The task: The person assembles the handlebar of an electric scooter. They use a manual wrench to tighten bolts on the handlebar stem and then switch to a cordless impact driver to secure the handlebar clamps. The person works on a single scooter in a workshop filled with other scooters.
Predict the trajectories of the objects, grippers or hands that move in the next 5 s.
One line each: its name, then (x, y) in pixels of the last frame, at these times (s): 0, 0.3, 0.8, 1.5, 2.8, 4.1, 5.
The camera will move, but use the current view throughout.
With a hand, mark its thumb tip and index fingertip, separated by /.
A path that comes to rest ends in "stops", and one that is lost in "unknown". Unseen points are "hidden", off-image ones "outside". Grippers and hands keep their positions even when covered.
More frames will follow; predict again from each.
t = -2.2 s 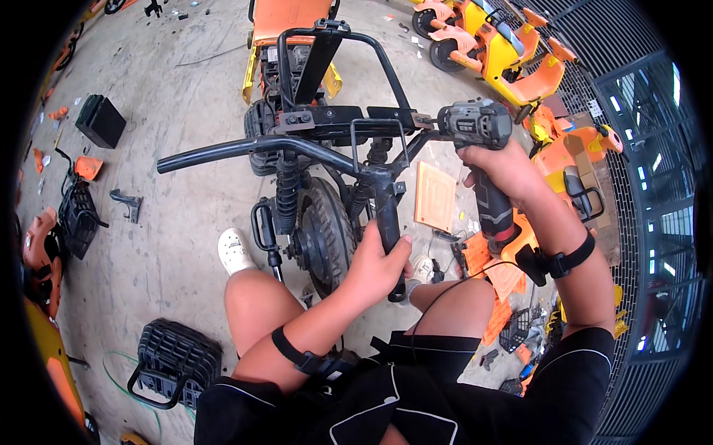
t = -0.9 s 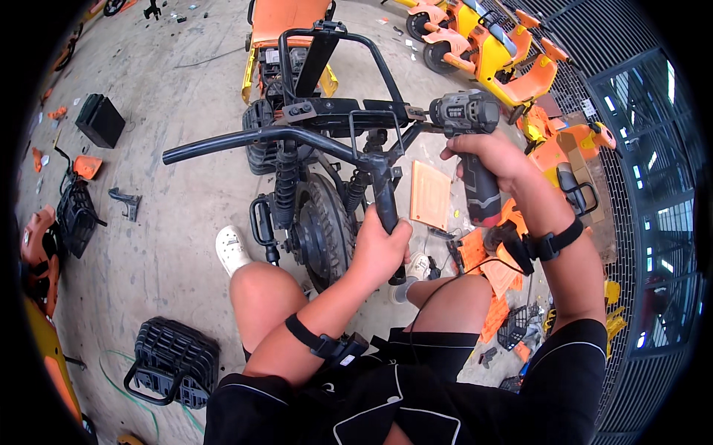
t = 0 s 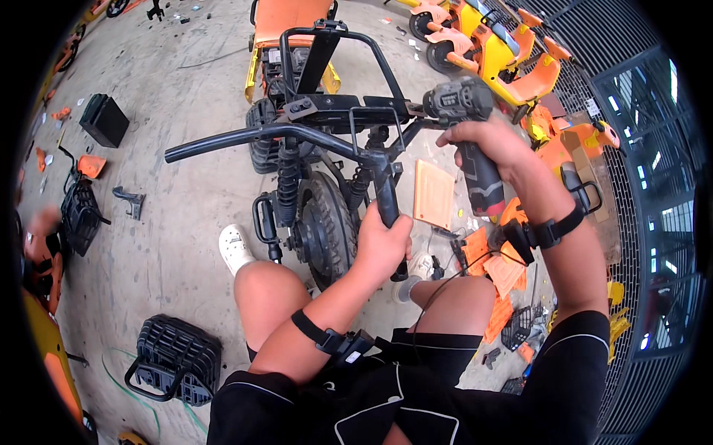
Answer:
black metal handlebar with stem: (377, 161) (376, 164) (377, 161) (380, 157) (375, 160) (371, 160) (387, 171)
gray cordless impact driver: (468, 128) (476, 137) (472, 137) (474, 123) (475, 106) (445, 155) (408, 277)
left hand: (408, 220)/(400, 216) (404, 218)/(396, 216) (409, 216)/(400, 215) (412, 220)/(403, 215) (407, 219)/(398, 216) (397, 217)/(390, 217) (384, 208)/(380, 206)
right hand: (451, 134)/(446, 131) (458, 144)/(453, 138) (457, 146)/(451, 136) (451, 116)/(448, 120) (457, 108)/(458, 111) (421, 100)/(431, 75) (397, 272)/(399, 273)

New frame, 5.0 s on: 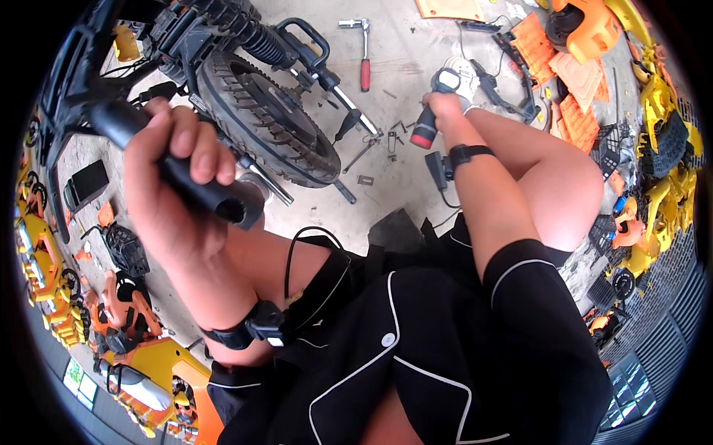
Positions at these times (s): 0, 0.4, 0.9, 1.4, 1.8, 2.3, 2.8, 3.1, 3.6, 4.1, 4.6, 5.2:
black metal handlebar with stem: (84, 106) (111, 97) (93, 104) (85, 132) (78, 141) (77, 162) (96, 100) (94, 86) (111, 73) (110, 64) stops
gray cordless impact driver: (437, 102) (406, 120) (410, 120) (413, 92) (412, 72) (412, 72) (412, 72) (412, 72) (412, 72) (412, 72) hidden hidden
small metal bolt: hidden hidden hidden hidden hidden (413, 35) outside hidden hidden hidden hidden hidden
left hand: (154, 122)/(167, 108) (140, 146)/(166, 106) (120, 163)/(164, 111) (95, 190)/(150, 126) (103, 186)/(142, 119) (98, 191)/(130, 146) (129, 127)/(171, 96) (131, 100)/(165, 103) (160, 87)/(175, 84) (166, 77)/(179, 80) stops
right hand: (423, 97)/(427, 97) (397, 118)/(416, 108) (402, 126)/(422, 111) (405, 105)/(423, 93) (413, 55)/(429, 45) (408, 38)/(414, 37) outside unknown

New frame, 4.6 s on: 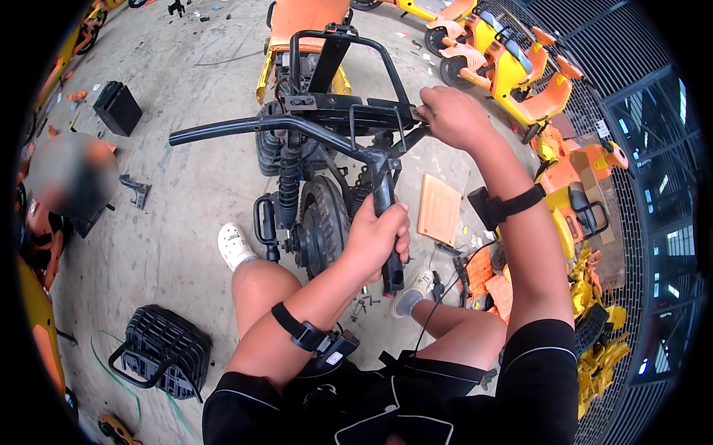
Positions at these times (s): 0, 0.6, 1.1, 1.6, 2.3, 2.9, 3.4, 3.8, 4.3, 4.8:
right hand: (423, 108)/(435, 107) (429, 114)/(433, 109) (426, 111)/(436, 108) (420, 104)/(435, 117) (428, 89)/(443, 113) (435, 114)/(438, 112) (435, 114)/(436, 111) (425, 106)/(434, 115) (422, 103)/(435, 121) (433, 96)/(443, 113)

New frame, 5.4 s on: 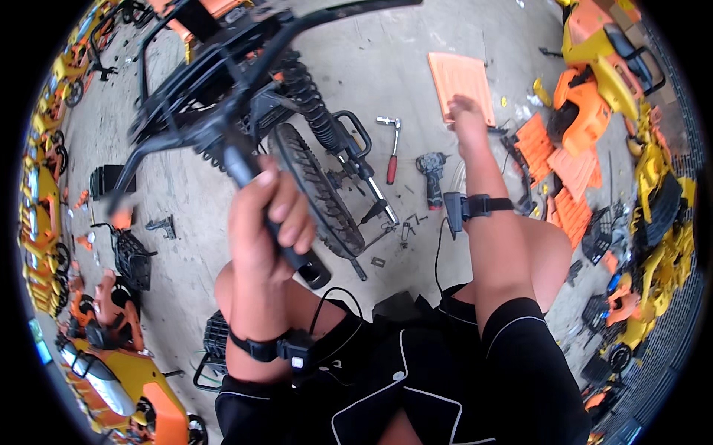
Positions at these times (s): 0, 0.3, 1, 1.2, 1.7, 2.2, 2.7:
black metal handlebar with stem: (223, 131) (211, 143) (214, 191) (235, 193) (243, 194) (245, 200) (227, 194)
left hand: (263, 172)/(273, 166) (243, 193)/(250, 189) (234, 247)/(276, 195) (225, 234)/(265, 181) (235, 220)/(264, 176) (240, 221)/(266, 184) (261, 223)/(286, 191)
right hand: (452, 99)/(449, 96) (396, 143)/(396, 143) (337, 128)/(329, 122) (325, 127)/(312, 124) (320, 132)/(316, 131) (325, 136)/(322, 135) (367, 109)/(364, 108)

